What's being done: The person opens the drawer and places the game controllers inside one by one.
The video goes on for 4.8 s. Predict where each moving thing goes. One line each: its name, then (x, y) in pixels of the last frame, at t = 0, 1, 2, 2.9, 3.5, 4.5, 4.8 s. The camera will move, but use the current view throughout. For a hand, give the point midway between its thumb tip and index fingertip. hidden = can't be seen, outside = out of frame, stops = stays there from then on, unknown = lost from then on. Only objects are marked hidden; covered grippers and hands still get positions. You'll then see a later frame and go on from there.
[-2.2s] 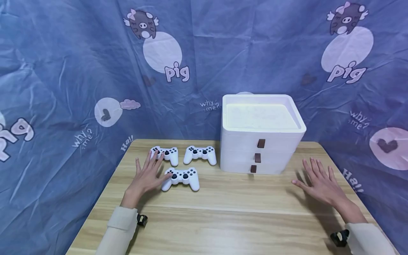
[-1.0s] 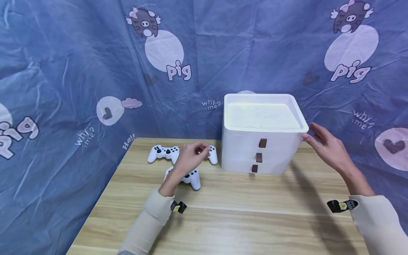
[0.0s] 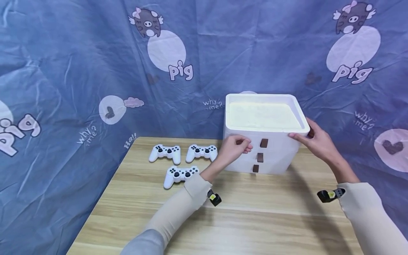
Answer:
white plastic drawer with brown tab: (265, 140) (265, 139) (264, 139) (267, 146) (269, 155) (272, 171) (272, 171)
left hand: (255, 142) (274, 148) (276, 146) (279, 155) (280, 165) (285, 183) (286, 184)

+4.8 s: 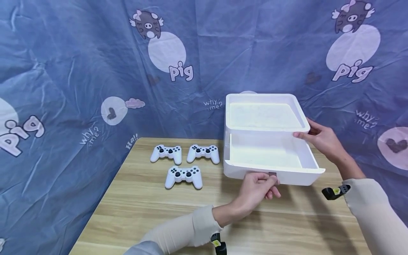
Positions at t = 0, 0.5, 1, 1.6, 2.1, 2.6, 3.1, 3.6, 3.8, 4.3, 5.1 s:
left hand: (285, 183) (278, 182) (262, 172) (232, 142) (212, 136) (198, 143) (193, 158) (191, 172) (191, 176) stops

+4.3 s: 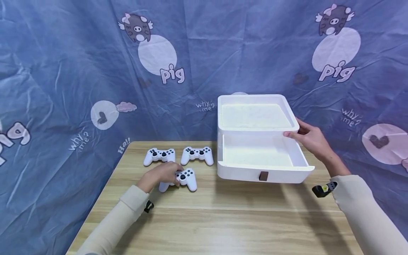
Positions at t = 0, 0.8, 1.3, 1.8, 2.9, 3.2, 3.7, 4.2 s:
white game controller: (178, 178) (178, 178) (178, 174) (178, 164) (204, 139) (213, 135) (231, 131) (247, 132)
left hand: (184, 180) (185, 180) (185, 174) (185, 166) (210, 142) (218, 139) (232, 133) (250, 132)

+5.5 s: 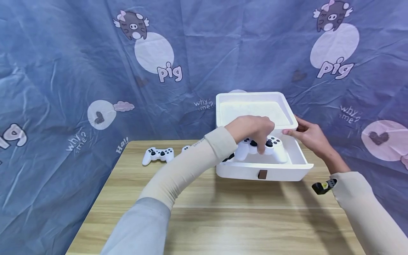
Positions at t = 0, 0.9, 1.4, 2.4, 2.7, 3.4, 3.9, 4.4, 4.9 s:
left hand: (268, 146) (264, 149) (268, 145) (262, 148) (263, 162) (263, 184) (271, 186) (277, 185) (275, 177)

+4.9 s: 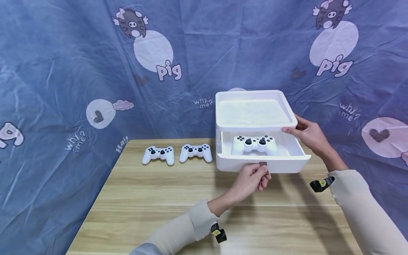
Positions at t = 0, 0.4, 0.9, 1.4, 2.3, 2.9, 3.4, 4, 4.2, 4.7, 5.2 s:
white plastic drawer with brown tab: (263, 160) (260, 150) (258, 143) (257, 140) (255, 135) stops
white plastic drawer with brown tab: hidden hidden hidden hidden (253, 153) (253, 153) (253, 152) (253, 155) (254, 156) (256, 164) (257, 172)
left hand: (275, 175) (272, 162) (271, 154) (270, 148) (266, 143) (256, 157) (260, 155) (261, 161) (262, 164) (264, 174) (266, 182)

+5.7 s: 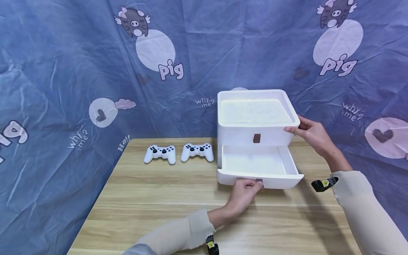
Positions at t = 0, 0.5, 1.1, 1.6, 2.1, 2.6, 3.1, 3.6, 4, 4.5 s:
left hand: (269, 188) (271, 190) (268, 197) (259, 177) (240, 152) (222, 134) (212, 133) (207, 136) (204, 140) (203, 148)

